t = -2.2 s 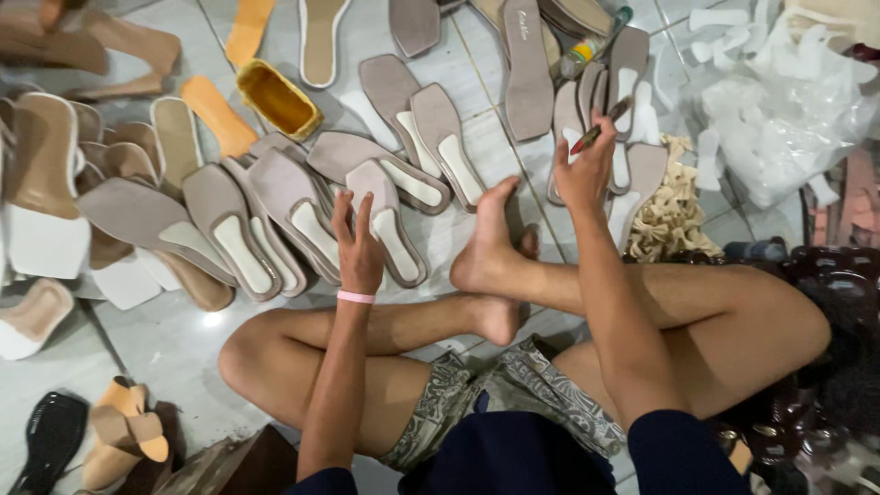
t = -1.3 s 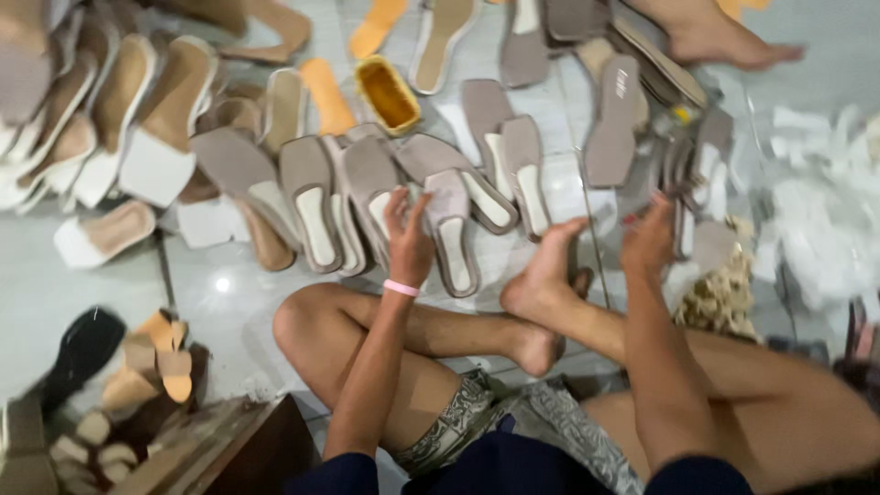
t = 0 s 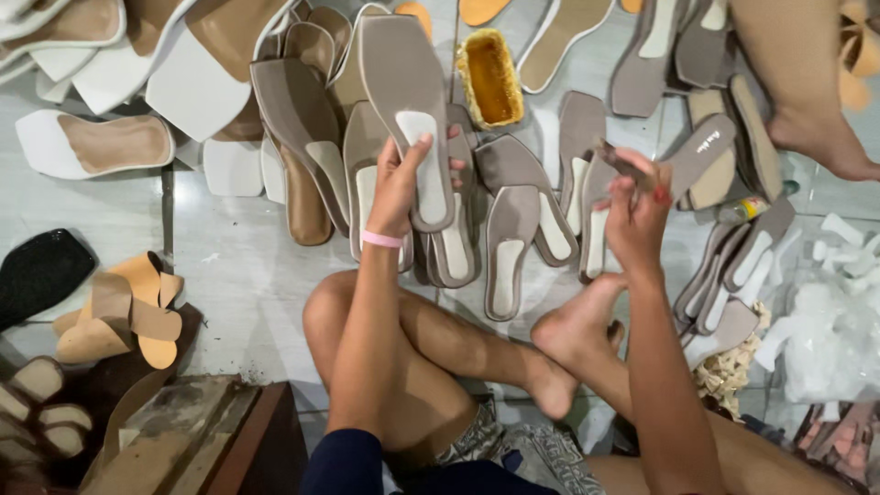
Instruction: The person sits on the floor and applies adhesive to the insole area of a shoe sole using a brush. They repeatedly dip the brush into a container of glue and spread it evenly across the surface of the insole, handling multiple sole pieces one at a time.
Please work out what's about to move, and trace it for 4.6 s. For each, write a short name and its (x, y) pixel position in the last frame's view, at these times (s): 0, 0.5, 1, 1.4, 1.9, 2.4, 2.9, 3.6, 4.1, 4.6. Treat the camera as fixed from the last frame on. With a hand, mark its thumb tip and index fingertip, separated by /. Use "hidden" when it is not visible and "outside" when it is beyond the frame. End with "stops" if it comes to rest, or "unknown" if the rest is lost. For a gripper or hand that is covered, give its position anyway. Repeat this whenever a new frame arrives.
glue brush with red-tipped handle: (633, 172) (529, 76) (512, 70) (560, 55) (587, 48) (536, 168) (495, 177) (510, 139) (507, 183) (509, 146)
taupe insole with white heel pad: (410, 121) (401, 128) (401, 129) (400, 126) (404, 123) (426, 124) (438, 123) (453, 126) (445, 131) (459, 128)
left hand: (423, 134)/(430, 126) (418, 136)/(420, 127) (391, 129)/(419, 126) (389, 129)/(420, 124) (374, 131)/(433, 130) (396, 139)/(448, 128) (412, 140)/(436, 113) (421, 141)/(459, 127) (411, 143)/(458, 137) (427, 150)/(455, 125)
right hand: (623, 180)/(618, 162) (521, 81)/(522, 74) (507, 75)/(503, 73) (549, 53)/(550, 51) (577, 46)/(572, 42) (539, 165)/(541, 148) (477, 176)/(484, 163) (493, 139)/(499, 128) (489, 180)/(493, 172) (488, 145)/(495, 136)

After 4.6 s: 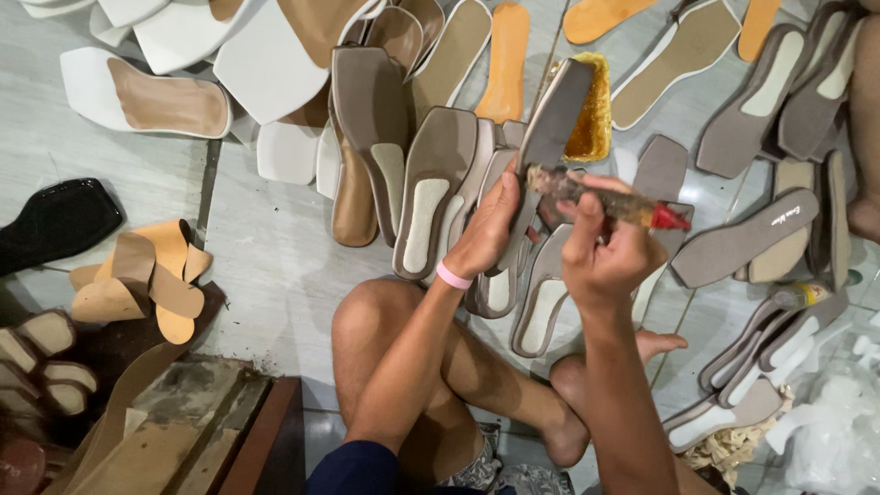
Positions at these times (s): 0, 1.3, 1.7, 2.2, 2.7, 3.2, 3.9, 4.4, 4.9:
glue brush with red-tipped handle: (608, 198) (608, 220) (688, 143) (607, 105) (637, 96) (659, 102) (643, 167) (591, 158) (611, 183)
taupe insole with white heel pad: (545, 155) (524, 163) (493, 152) (490, 150) (491, 149) (493, 148) (513, 154) (524, 158) (513, 157)
left hand: (507, 175)/(537, 148) (478, 155)/(537, 167) (455, 147)/(520, 153) (450, 142)/(514, 152) (453, 143)/(511, 151) (456, 142)/(514, 152) (473, 145)/(530, 160) (484, 150)/(531, 167) (474, 150)/(522, 167)
right hand: (586, 193)/(593, 181) (602, 220)/(595, 211) (677, 146)/(672, 135) (597, 108)/(600, 98) (627, 95)/(630, 89) (648, 102)/(653, 96) (631, 174)/(624, 151) (578, 160)/(574, 156) (599, 180)/(589, 173)

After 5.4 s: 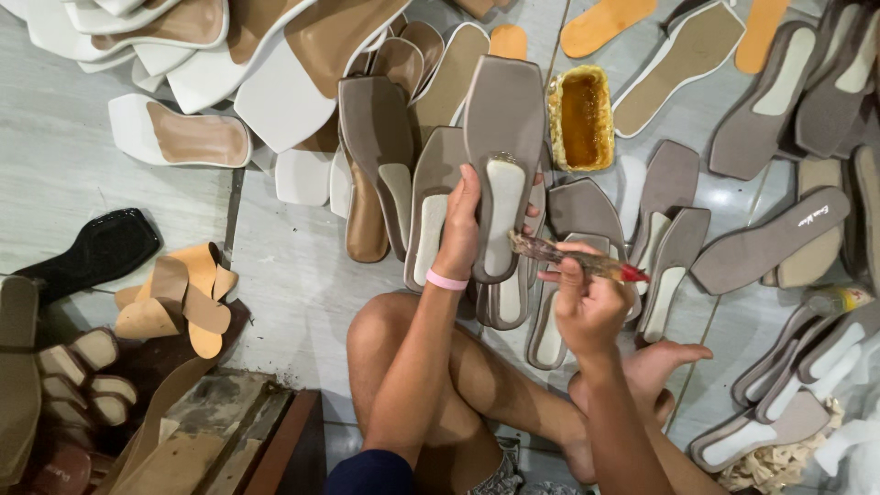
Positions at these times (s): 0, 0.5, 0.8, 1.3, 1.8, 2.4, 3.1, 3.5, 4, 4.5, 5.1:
glue brush with red-tipped handle: (577, 258) (587, 190) (578, 195) (564, 219) (542, 273) (610, 275) (575, 243) (577, 291) (624, 129) (645, 124) (670, 138)
taupe insole with white heel pad: (503, 168) (513, 166) (514, 166) (512, 163) (492, 160) (499, 163) (496, 163) (494, 162) (483, 161) stops
left hand: (462, 165)/(520, 168) (476, 170)/(526, 177) (482, 174)/(522, 178) (485, 172)/(518, 164) (457, 167)/(510, 168) (453, 164)/(527, 161) (450, 166)/(514, 159) (450, 163)/(513, 157) (445, 158)/(506, 154) (447, 158)/(512, 160) (447, 159)/(510, 161)
right hand: (569, 256)/(565, 244) (577, 189)/(573, 171) (564, 195)/(566, 174) (547, 216)/(551, 202) (526, 266)/(530, 254) (596, 273)/(586, 256) (560, 238)/(563, 223) (570, 287)/(564, 276) (617, 129)/(619, 123) (631, 125)/(635, 119) (662, 137)/(665, 132)

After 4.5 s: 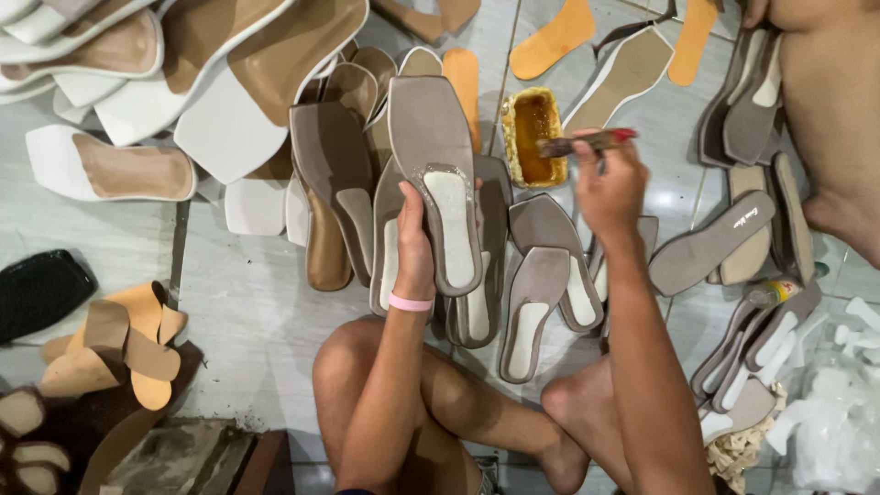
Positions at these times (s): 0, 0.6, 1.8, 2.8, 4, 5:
glue brush with red-tipped handle: (587, 142) (610, 153) (530, 283) (517, 285) (534, 306) (539, 254)
left hand: (401, 181)/(466, 180) (401, 182)/(464, 181) (390, 184)/(452, 172) (408, 193)/(462, 182) (395, 188)/(464, 176) (419, 197)/(476, 187)
right hand: (574, 142)/(578, 136) (603, 152)/(605, 148) (516, 277)/(516, 267) (502, 290)/(507, 271) (517, 301)/(522, 283) (526, 257)/(527, 236)

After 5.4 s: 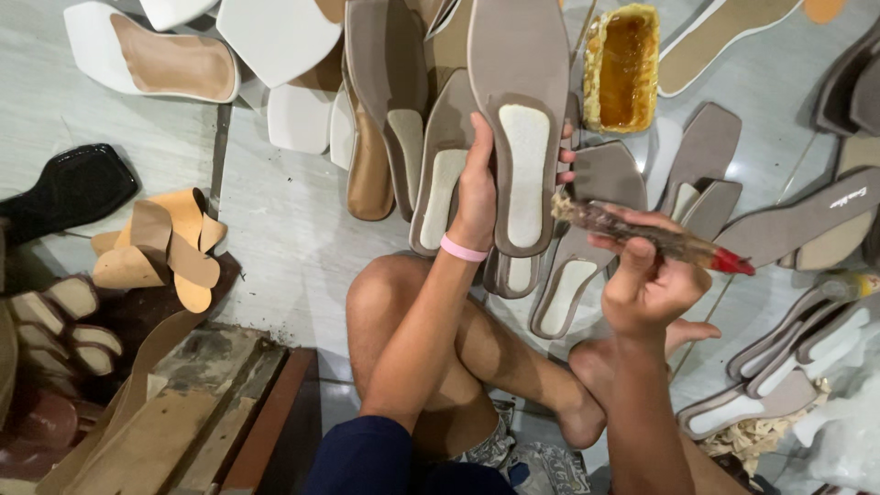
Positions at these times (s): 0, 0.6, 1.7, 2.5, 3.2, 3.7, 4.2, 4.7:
glue brush with red-tipped handle: (652, 237) (614, 192) (618, 190) (595, 291) (619, 262) (579, 263) (641, 272) (561, 284)
taupe insole with white heel pad: (521, 114) (545, 123) (558, 127) (542, 126) (530, 117) (523, 117) (530, 120) (544, 120)
left hand: (472, 113)/(556, 120) (496, 119)/(565, 131) (511, 122)/(568, 147) (495, 115)/(569, 129) (481, 112)/(554, 117) (483, 119)/(537, 117) (490, 117)/(550, 121) (499, 120)/(564, 127)
right hand: (636, 238)/(629, 215) (590, 192)/(592, 182) (595, 190)/(588, 187) (585, 313)/(579, 289) (607, 252)/(604, 240) (559, 255)/(565, 244) (608, 269)/(608, 249) (565, 305)/(549, 272)

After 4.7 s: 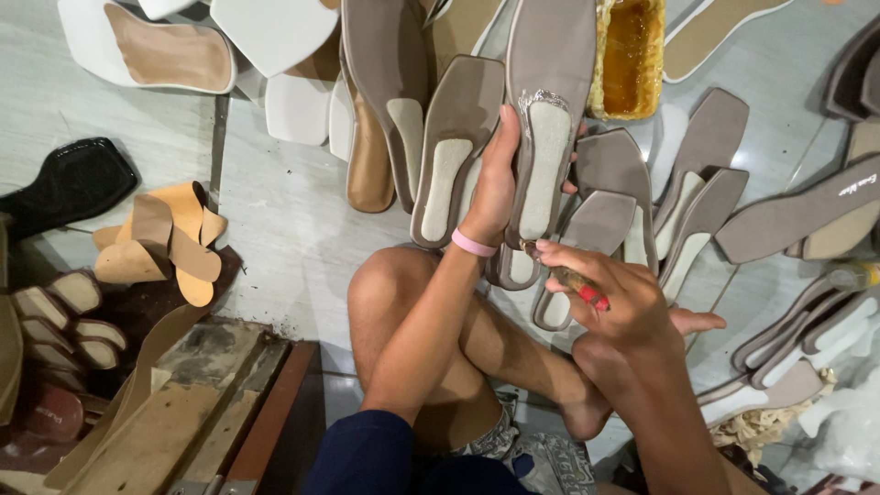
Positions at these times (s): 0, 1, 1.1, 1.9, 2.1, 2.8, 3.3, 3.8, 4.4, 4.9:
glue brush with red-tipped handle: (565, 275) (655, 164) (662, 161) (651, 212) (676, 213) (609, 290) (746, 367) (721, 373) (710, 345) (796, 400)
taupe insole with white heel pad: (547, 107) (595, 134) (594, 133) (563, 123) (561, 123) (552, 113) (531, 112) (552, 242) (557, 308) (575, 235)
left hand: (501, 108)/(567, 115) (537, 128)/(593, 147) (540, 129)/(595, 150) (514, 112)/(579, 132) (511, 112)/(577, 135) (503, 106)/(572, 120) (496, 104)/(538, 111) (543, 222)/(557, 224) (551, 286)/(562, 274) (587, 214)/(587, 189)
right hand: (569, 296)/(552, 263) (634, 152)/(636, 137) (637, 156)/(641, 135) (636, 212)/(636, 192) (649, 203)/(654, 185) (596, 290)/(598, 270) (747, 374)/(744, 353) (704, 363)/(719, 346) (698, 341)/(713, 329) (796, 379)/(823, 379)

